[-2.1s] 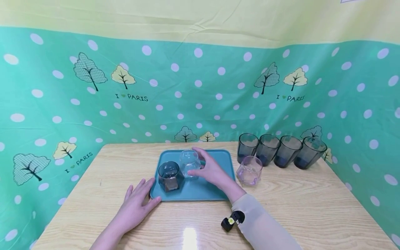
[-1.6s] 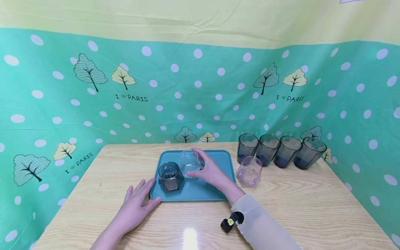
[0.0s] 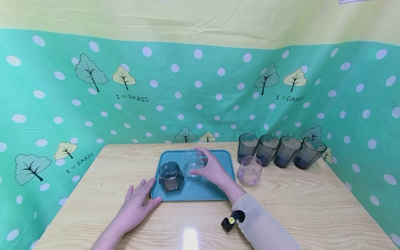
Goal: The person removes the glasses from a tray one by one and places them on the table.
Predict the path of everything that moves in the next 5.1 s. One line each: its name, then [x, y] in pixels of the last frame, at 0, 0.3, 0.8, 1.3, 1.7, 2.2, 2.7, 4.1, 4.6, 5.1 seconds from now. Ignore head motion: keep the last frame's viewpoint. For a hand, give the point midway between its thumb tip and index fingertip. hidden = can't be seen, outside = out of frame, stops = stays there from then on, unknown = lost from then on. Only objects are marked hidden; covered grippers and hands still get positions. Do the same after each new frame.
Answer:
short clear faceted glass: [194, 163] [195, 161] [196, 155] [194, 152] [204, 151] [224, 152] [245, 152] [281, 155] [282, 161] [282, 167]
right hand: [189, 160] [191, 157] [193, 152] [192, 149] [201, 149] [224, 148] [246, 149] [284, 152] [284, 157] [283, 163]

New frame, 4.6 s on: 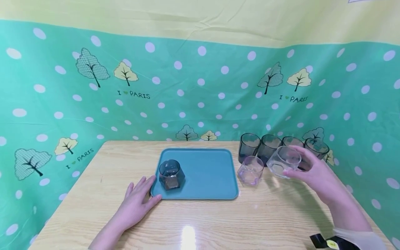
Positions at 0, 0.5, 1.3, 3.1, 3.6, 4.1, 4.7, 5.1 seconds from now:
short clear faceted glass: [284, 162] [285, 167] [280, 172] stops
right hand: [286, 158] [285, 165] [279, 170] [277, 170] [279, 169] [284, 159] [265, 148] [245, 145]

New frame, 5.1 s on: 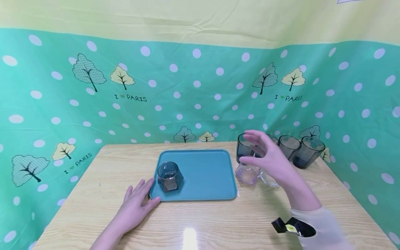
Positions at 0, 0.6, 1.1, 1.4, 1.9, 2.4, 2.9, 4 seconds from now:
right hand: [241, 145] [216, 147] [196, 151] [184, 155] [174, 163] [170, 169] [169, 172] [168, 173]

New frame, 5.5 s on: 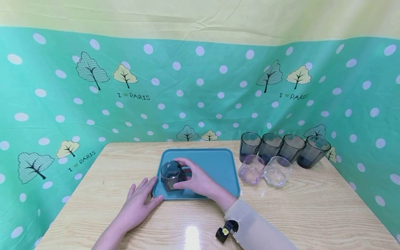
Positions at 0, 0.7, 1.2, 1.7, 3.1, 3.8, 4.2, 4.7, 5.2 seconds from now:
short dark faceted glass: [173, 175] [174, 175] [174, 175] [176, 174] [188, 160] [212, 156] [230, 153] [259, 147] [288, 147]
right hand: [170, 173] [170, 173] [170, 173] [171, 172] [186, 156] [211, 153] [232, 150] [263, 143] [293, 141]

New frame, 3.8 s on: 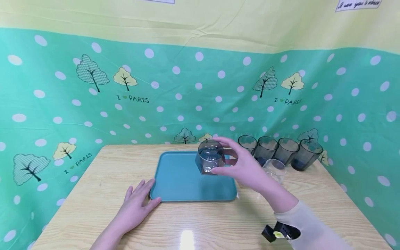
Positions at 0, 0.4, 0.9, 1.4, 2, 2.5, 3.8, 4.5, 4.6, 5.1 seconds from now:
short dark faceted glass: [211, 157] [228, 154] [256, 149] [284, 149] [302, 155] [308, 161] [300, 173] stops
right hand: [210, 155] [230, 152] [259, 145] [288, 144] [306, 150] [312, 155] [303, 169] [300, 171] stops

